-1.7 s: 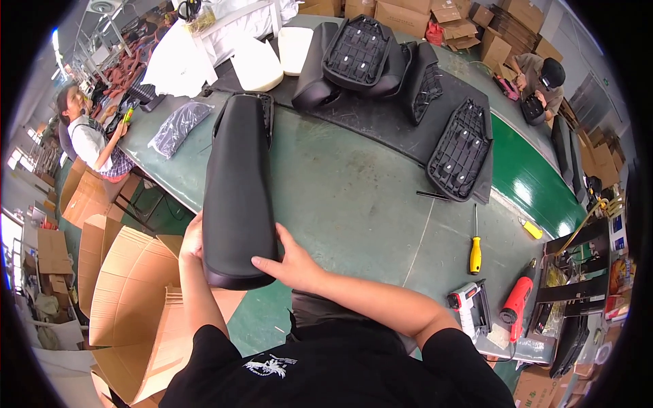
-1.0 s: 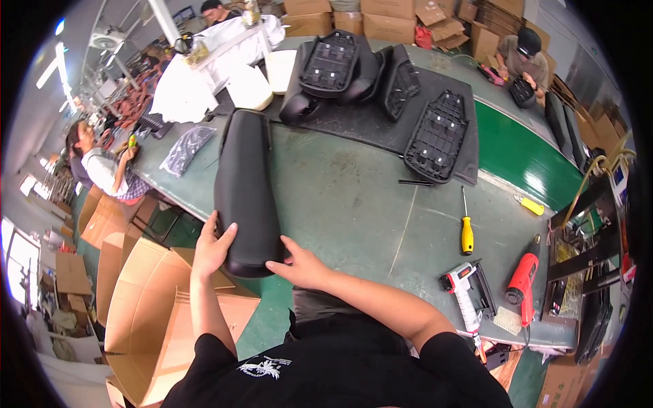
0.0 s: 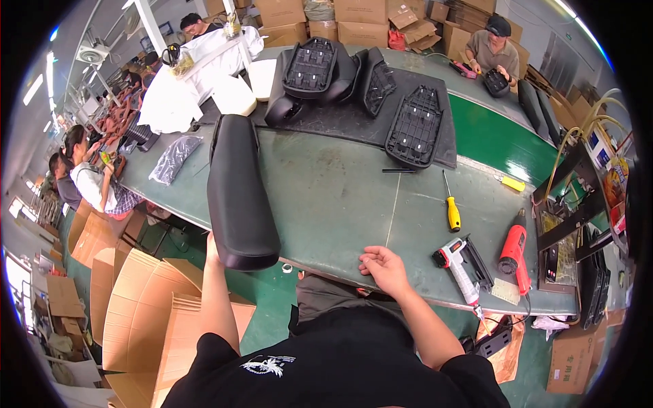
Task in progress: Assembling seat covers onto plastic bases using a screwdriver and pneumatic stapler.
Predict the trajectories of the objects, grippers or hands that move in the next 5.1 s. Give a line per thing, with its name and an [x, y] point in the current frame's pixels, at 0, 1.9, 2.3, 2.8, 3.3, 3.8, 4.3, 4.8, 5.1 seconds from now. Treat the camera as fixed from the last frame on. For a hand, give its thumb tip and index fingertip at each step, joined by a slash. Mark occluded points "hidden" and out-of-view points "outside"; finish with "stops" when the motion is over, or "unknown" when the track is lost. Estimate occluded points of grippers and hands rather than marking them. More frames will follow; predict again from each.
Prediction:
black covered motorcycle seat: [240, 191] [213, 192] stops
black seat with ribbed plastic base: [375, 82] [375, 82] [375, 82] [364, 86] [377, 91] [356, 173] [365, 185] [357, 202] [364, 207]
left hand: [220, 225]/[227, 220] [157, 192]/[155, 192] [296, 105]/[293, 99] [348, 112]/[349, 111] [352, 126]/[361, 127] [348, 254]/[356, 247] [370, 265]/[361, 263] [339, 218]/[340, 207] [348, 214]/[346, 197]
right hand: [362, 258]/[362, 250] [386, 271]/[392, 251] [406, 276]/[413, 263] [403, 275]/[409, 265] [409, 273]/[412, 266] [409, 269]/[409, 264] [407, 266]/[407, 260] [390, 270]/[395, 254] [384, 270]/[389, 257]

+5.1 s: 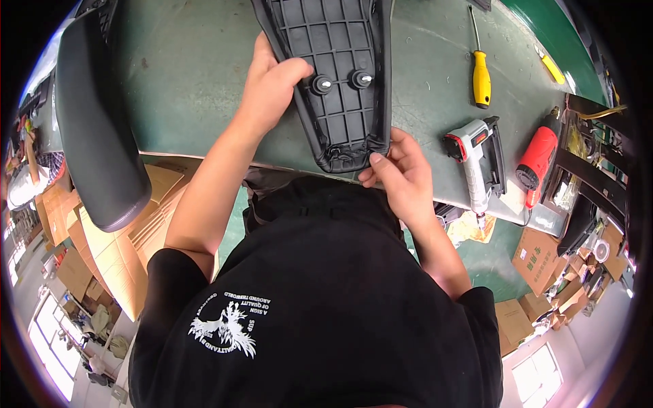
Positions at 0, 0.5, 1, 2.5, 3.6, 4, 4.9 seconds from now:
black seat with ribbed plastic base: [332, 51] [320, 50] [307, 1] [545, 152] hidden hidden [604, 113]
left hand: [301, 63]/[295, 31] [269, 41]/[274, 31] [259, 104]/[271, 43] [172, 60]/outside unknown
right hand: [369, 157]/[377, 128] [360, 147]/[362, 127] [386, 154]/[395, 108] [525, 267]/[569, 149] [578, 260]/[606, 101] [533, 277]/[592, 135] [482, 320]/[568, 187]

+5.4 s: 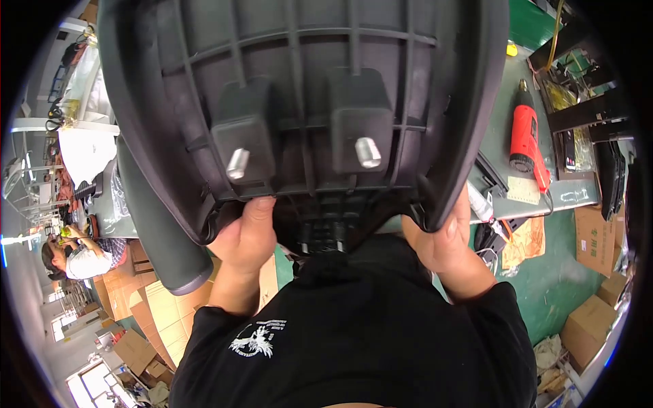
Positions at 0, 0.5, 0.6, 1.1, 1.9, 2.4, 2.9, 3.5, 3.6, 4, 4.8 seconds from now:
black seat with ribbed plastic base: [311, 153] [378, 178] [374, 181] [387, 177] [348, 138] [344, 144] [331, 150] [311, 151] [313, 145] [315, 155] [322, 164]
yellow-handled screwdriver: [511, 48] [511, 48] [511, 48] [511, 48] [511, 48] [511, 48] [511, 48] [424, 113] [426, 102] [479, 135] [380, 204]
left hand: [255, 191]/[229, 157] [311, 217]/[282, 137] [308, 219]/[283, 140] [304, 207]/[316, 152] [271, 159]/[282, 123] [306, 129]/[299, 114] [325, 136]/[328, 94] [317, 98]/[321, 87] [314, 93]/[319, 85] [323, 109]/[326, 85] [357, 120]/[364, 90]
right hand: [445, 226]/[431, 129] [451, 214]/[442, 172] [449, 224]/[446, 178] [444, 196]/[429, 182] [363, 182]/[362, 186] [452, 198]/[466, 173] [471, 170]/[483, 148] [438, 112]/[443, 89] [443, 103]/[448, 82] [502, 157]/[496, 128] [437, 235]/[423, 206]

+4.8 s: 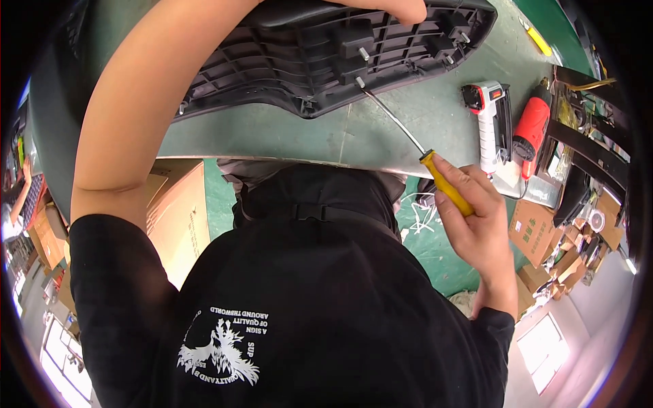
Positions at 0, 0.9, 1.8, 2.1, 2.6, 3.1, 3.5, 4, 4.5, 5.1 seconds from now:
black seat with ribbed plastic base: [316, 61] [314, 45] [319, 42] [304, 45] [305, 48] [319, 56] [304, 62] [310, 41] [302, 37] [287, 45]
yellow-handled screwdriver: [428, 160] [427, 140] [425, 152] [425, 155] [407, 154] [408, 183] [398, 165] [401, 147] [389, 155] [451, 142]
left hand: [418, 20]/outside outside outside [399, 3]/outside [397, 7]/outside [411, 9]/outside [409, 11]/outside outside outside outside
right hand: [440, 197]/[436, 158] [443, 186]/[432, 154] [427, 187]/[431, 156] [433, 188]/[432, 158] [433, 169]/[408, 155] [413, 212]/[415, 179] [419, 201]/[412, 166] [415, 180]/[403, 155] [398, 185]/[396, 152] [426, 168]/[435, 129]

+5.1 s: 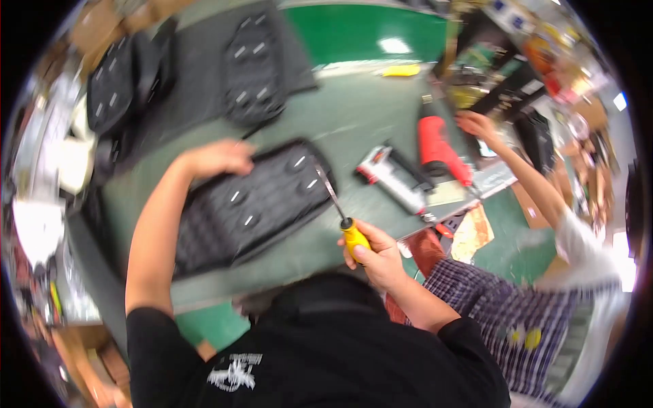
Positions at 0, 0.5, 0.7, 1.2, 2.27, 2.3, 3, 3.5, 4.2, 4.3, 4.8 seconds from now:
black seat with ribbed plastic base: [240, 212] [237, 208] [226, 216] [209, 222] [234, 228] [235, 227] [237, 216] [241, 215] [232, 217] [230, 220] [272, 285]
yellow-handled screwdriver: [346, 221] [357, 119] [375, 103] stops
left hand: [244, 171]/[253, 157] [250, 239]/[238, 215] [260, 241]/[245, 234] [271, 237]/[256, 236] [268, 267]/[258, 252] [268, 267]/[258, 252] [247, 251]/[254, 241] [257, 264]/[257, 255] [267, 256]/[259, 249] [269, 260]/[261, 249] [274, 256]/[272, 263]
right hand: [351, 246]/[345, 217] [361, 141]/[361, 118] [367, 127]/[367, 106] [286, 232]/[275, 224] [285, 239]/[281, 234] [284, 240]/[281, 235] [282, 230]/[281, 226] [272, 258]/[275, 253] [273, 247]/[274, 241] [272, 245]/[273, 240] [276, 254]/[284, 260]

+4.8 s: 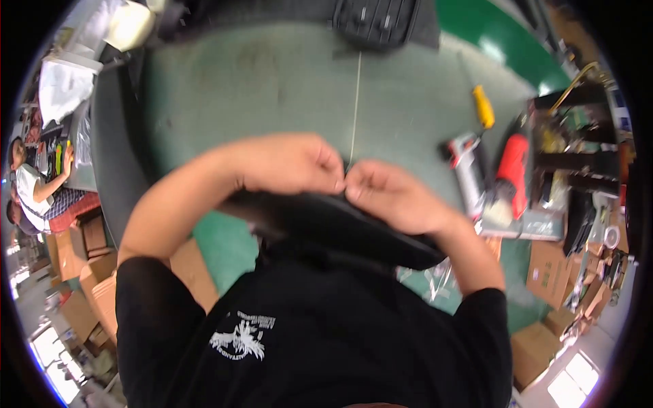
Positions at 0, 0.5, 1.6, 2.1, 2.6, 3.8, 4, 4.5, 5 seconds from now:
black seat with ribbed plastic base: [321, 219] [310, 205] [343, 188] [324, 197] [298, 167] [267, 135] [267, 137] [278, 142] [305, 158]
left hand: [339, 188]/[330, 195] [350, 186]/[340, 196] [353, 178]/[353, 174] [349, 180]/[348, 176] [335, 228]/[344, 196] [322, 184]/[321, 168] [323, 185]/[319, 174] [314, 198]/[316, 186] [318, 197]/[321, 195]
right hand: [344, 188]/[347, 198] [353, 196]/[355, 205] [367, 190]/[377, 189] [357, 188]/[364, 193] [349, 202]/[359, 212] [339, 179]/[339, 167] [340, 179]/[335, 166] [351, 190]/[338, 173] [463, 192]/[473, 164]

